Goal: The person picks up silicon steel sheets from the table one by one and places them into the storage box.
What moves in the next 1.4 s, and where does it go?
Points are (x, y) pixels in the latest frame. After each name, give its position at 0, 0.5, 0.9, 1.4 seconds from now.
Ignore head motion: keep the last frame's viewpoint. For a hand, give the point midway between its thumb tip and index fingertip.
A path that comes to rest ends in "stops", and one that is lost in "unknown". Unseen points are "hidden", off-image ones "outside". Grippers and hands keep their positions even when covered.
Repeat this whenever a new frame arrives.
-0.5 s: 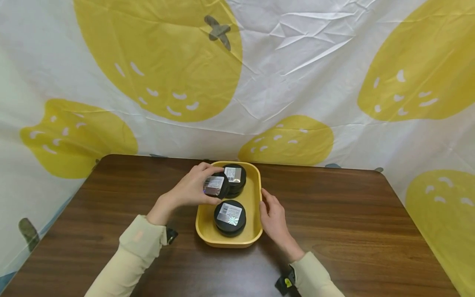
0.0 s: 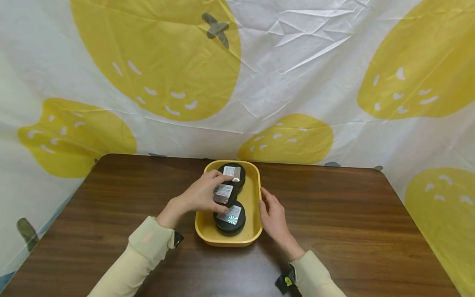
round black silicon steel sheet with label: (224, 194) (229, 202) (232, 205) (233, 209)
left hand: (228, 190) (232, 198) (234, 202) (235, 205)

